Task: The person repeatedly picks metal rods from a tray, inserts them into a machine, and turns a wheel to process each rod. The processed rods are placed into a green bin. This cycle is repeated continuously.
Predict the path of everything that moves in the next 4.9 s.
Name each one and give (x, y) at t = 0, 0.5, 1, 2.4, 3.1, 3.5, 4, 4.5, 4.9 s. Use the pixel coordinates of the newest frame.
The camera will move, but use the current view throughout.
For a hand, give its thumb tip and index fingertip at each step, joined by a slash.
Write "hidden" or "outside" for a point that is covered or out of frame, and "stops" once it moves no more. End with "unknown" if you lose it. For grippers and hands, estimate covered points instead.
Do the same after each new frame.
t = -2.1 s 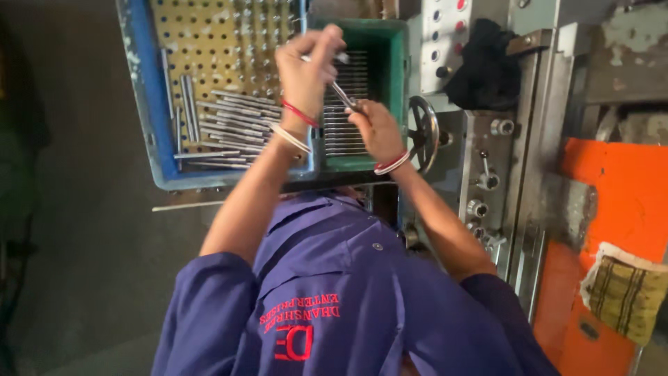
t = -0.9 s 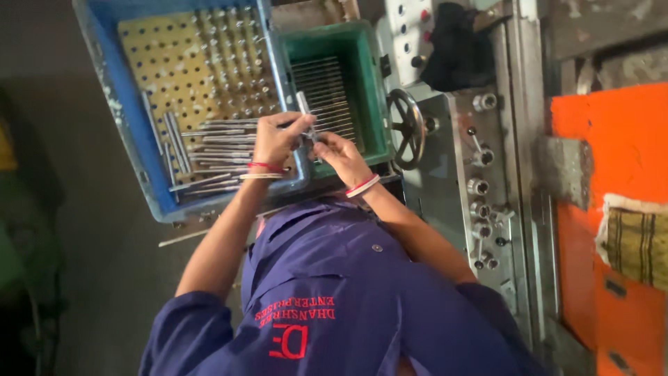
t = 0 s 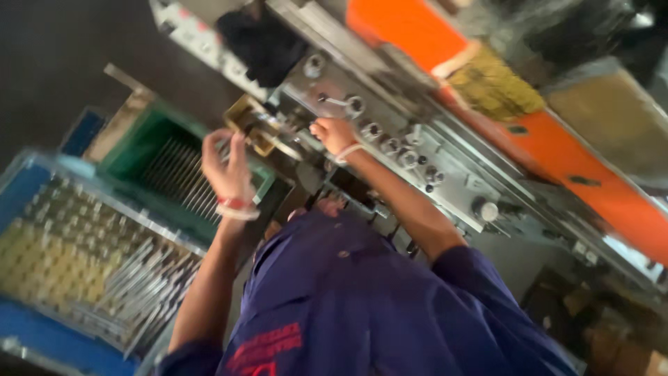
steel rod: (242, 175) (225, 164) (259, 161) (367, 150) (543, 45) (568, 20) (556, 18) (558, 15) outside
small metal drive clamp: (233, 174) (223, 164) (259, 159) (365, 103) hidden hidden hidden hidden outside
small control lever with black ball knob: (333, 100) (322, 97) (325, 86) stops
left hand: (240, 134)/(235, 136) (243, 143)/(235, 146) (279, 146)/(266, 144) (376, 85)/(378, 91) outside outside outside outside outside
right hand: (311, 129)/(317, 133) (302, 93)/(307, 101) (310, 114)/(315, 129) (462, 163)/(481, 175) outside outside outside outside outside

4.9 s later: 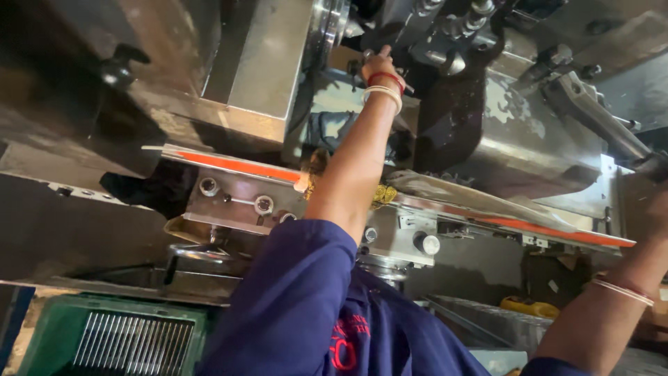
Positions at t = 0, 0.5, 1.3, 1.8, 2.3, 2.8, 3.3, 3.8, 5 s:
steel rod: (399, 82) (394, 57) (401, 51) (378, 70) (336, 106) hidden hidden hidden hidden
steel rod: (394, 58) (387, 62) (388, 64) (362, 110) (120, 315) (134, 340) (131, 348) (122, 358) (195, 300)
small metal drive clamp: (367, 59) (369, 43) (370, 40) (351, 62) (317, 100) hidden hidden hidden hidden
small metal drive clamp: (355, 67) (354, 59) (354, 56) (363, 91) (121, 305) (136, 331) (135, 345) (128, 339) hidden
small control lever with black ball knob: (240, 202) (240, 202) (240, 202) (240, 202) (256, 221) (242, 242) stops
left hand: (373, 44)/(378, 52) (372, 47)/(372, 48) (374, 45)/(377, 43) (384, 95)/(383, 88) (133, 274)/(145, 282) (141, 304)/(151, 312) (141, 313)/(144, 327) (133, 312)/(147, 316) outside
right hand: (650, 167)/(637, 183) (651, 168)/(639, 183) (653, 203)/(655, 195) (281, 251)/(276, 230) (246, 244)/(243, 231) (170, 298)/(183, 310) (175, 296)/(186, 308) (167, 306)/(174, 309) (216, 287)/(211, 285)

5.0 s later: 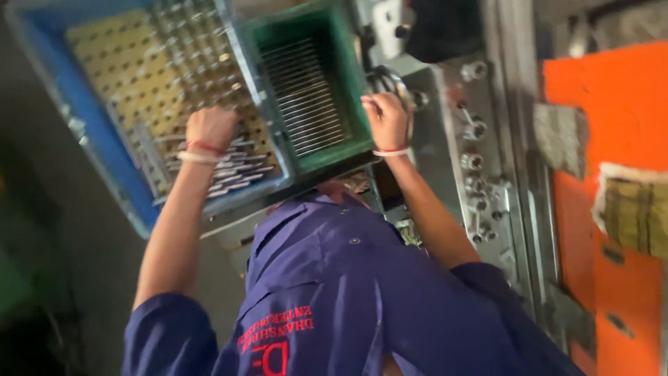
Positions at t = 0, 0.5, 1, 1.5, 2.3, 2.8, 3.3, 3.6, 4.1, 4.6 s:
steel rod: hidden (240, 125) (358, 101) (410, 95) (421, 137) (402, 136) (401, 136) (407, 157) (414, 162) (412, 164)
small metal drive clamp: hidden (214, 113) (341, 88) (401, 95) (402, 103) (397, 107) (405, 106) (408, 123) (397, 132) (398, 135)
small control lever with black ball knob: (467, 114) (471, 102) (489, 90) (497, 81) (513, 97) stops
left hand: (228, 121)/(226, 126) (226, 118)/(219, 109) (355, 93)/(354, 77) (415, 102)/(415, 88) (402, 71)/(403, 90) (406, 87)/(415, 101) (408, 89)/(416, 104) (435, 127)/(432, 113) (430, 136)/(406, 148) (428, 140)/(402, 156)
right hand: (371, 105)/(372, 99) (457, 98)/(458, 99) (474, 80)/(478, 82) (487, 70)/(487, 70) (440, 167)/(442, 172) (410, 172)/(420, 169) (406, 165)/(414, 161) (403, 174)/(409, 171) (422, 188)/(430, 181) (421, 194)/(428, 187)

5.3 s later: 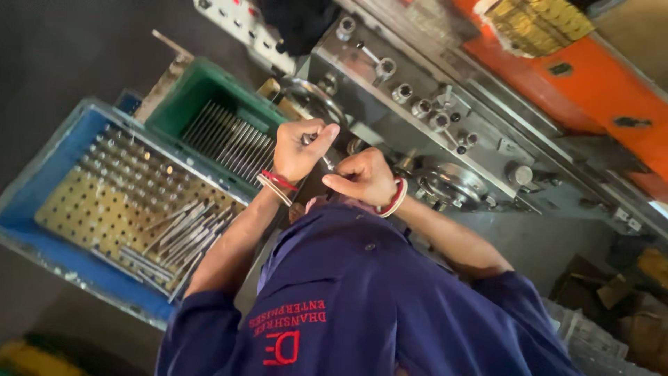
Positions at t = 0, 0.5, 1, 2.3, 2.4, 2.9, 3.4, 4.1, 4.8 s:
steel rod: (325, 160) (364, 111) outside outside outside outside outside outside outside
small metal drive clamp: (309, 139) (369, 61) hidden hidden outside outside outside outside outside
small control lever with black ball knob: (368, 53) (368, 53) (368, 53) (368, 53) (368, 53) (368, 53) (368, 53) (368, 53) (331, 55)
left hand: (334, 127)/(323, 142) (371, 30)/(376, 38) outside outside outside outside outside outside outside
right hand: (330, 181)/(354, 189) (520, 107)/(530, 122) outside outside outside outside outside outside (327, 73)/(325, 43)

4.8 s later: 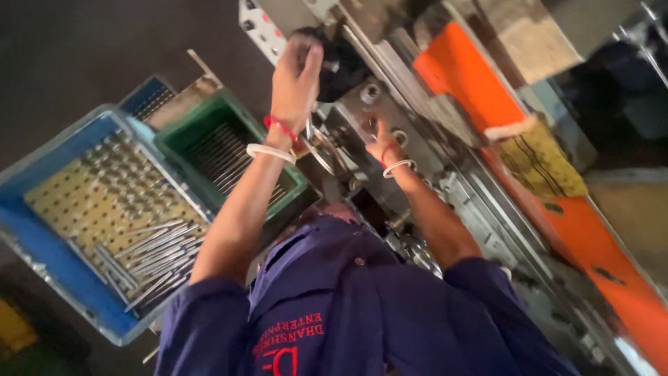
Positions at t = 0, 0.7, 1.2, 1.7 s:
steel rod: (478, 119) (299, 131) (297, 129) (271, 158)
small metal drive clamp: (305, 50) (277, 134) (264, 126) (203, 208)
small control lever with black ball knob: (380, 127) (396, 144) stops
left hand: (321, 48)/(319, 52) (290, 114)/(280, 126) (269, 107)/(276, 126) (211, 204)/(206, 204)
right hand: (370, 140)/(379, 115) (306, 127)/(307, 142) (299, 135)/(296, 141) (288, 154)/(286, 153)

